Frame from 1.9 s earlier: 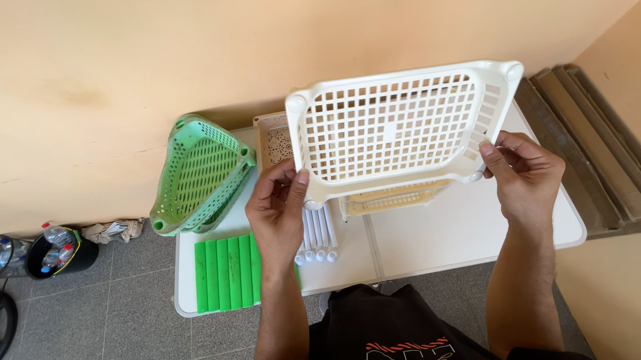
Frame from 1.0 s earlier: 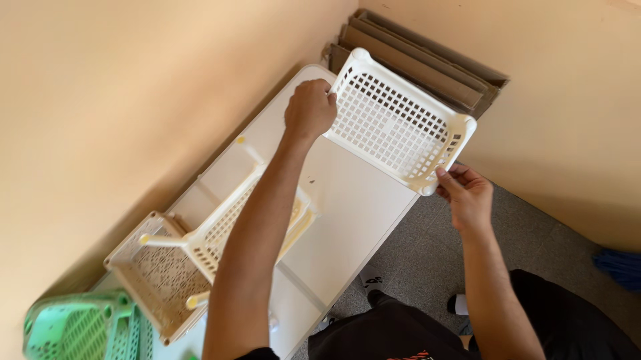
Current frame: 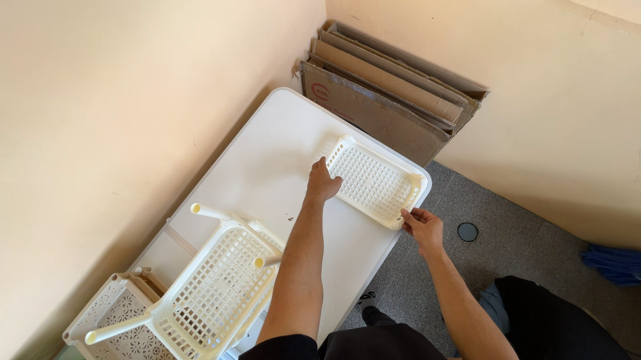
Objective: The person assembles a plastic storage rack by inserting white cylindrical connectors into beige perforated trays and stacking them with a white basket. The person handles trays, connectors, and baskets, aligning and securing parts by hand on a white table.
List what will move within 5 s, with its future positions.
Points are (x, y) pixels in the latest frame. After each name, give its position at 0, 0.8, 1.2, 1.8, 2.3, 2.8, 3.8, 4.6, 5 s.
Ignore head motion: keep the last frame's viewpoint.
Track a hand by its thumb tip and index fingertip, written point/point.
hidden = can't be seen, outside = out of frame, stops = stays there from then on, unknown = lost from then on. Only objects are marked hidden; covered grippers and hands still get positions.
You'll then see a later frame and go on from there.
left hand: (338, 180)/(321, 158) (260, 344)/(254, 331) (206, 352)/(175, 344) (204, 332)/(198, 323) (206, 334)/(198, 326) (204, 333)/(196, 326) (213, 333)/(203, 325) stops
right hand: (402, 212)/(407, 212) (287, 277)/(285, 269) outside/(173, 354) outside/(170, 356) outside outside/(169, 354) outside outside/(162, 355) outside/(171, 355)

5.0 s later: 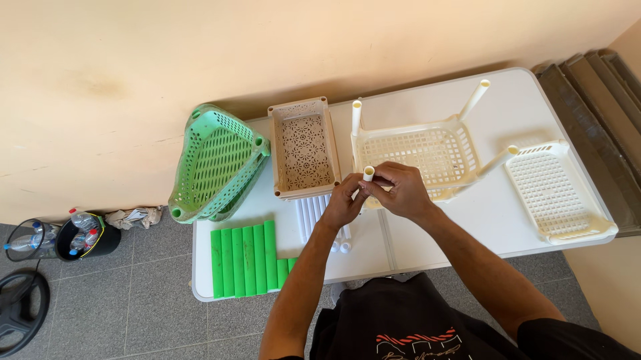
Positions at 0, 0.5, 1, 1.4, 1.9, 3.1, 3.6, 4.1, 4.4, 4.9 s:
cream cylindrical connector tube: (367, 178) (367, 175) (363, 179) (365, 177) (395, 180) (444, 221) (503, 242) (500, 243) (500, 240) (496, 231)
left hand: (370, 189)/(370, 181) (369, 187)/(371, 178) (368, 189)/(370, 180) (370, 190)/(369, 182) (383, 199)/(382, 188) (441, 239)/(441, 232) (489, 247)/(489, 241) (492, 253)/(491, 240) (490, 253)/(489, 238) (489, 249)/(484, 239)
right hand: (362, 185)/(364, 176) (362, 184)/(366, 173) (374, 182)/(363, 162) (360, 187)/(360, 173) (407, 179)/(406, 156) (446, 228)/(444, 216) (502, 243)/(502, 245) (505, 242)/(505, 249) (507, 242)/(508, 250) (492, 235)/(498, 237)

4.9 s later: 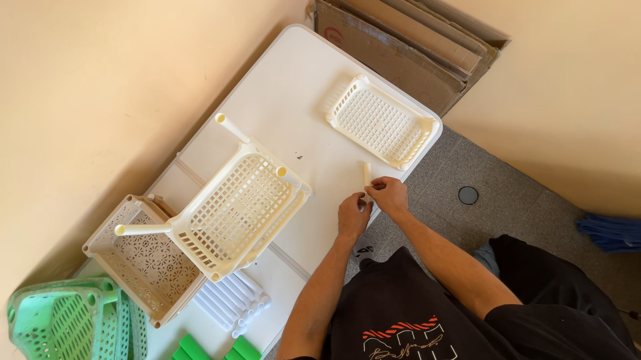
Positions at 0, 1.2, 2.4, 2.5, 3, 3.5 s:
cream cylindrical connector tube: (286, 176) (286, 176) (276, 173) (275, 173) (277, 171) (277, 166)
left hand: (371, 203)/(363, 195) (306, 217)/(296, 201) (290, 182)/(282, 176) (291, 183)/(282, 174) (292, 181)/(284, 176) (290, 181)/(283, 171)
right hand: (366, 188)/(374, 183) (311, 198)/(311, 189) (266, 184)/(263, 169) (264, 182)/(262, 166) (270, 183)/(269, 173) (270, 179)/(272, 170)

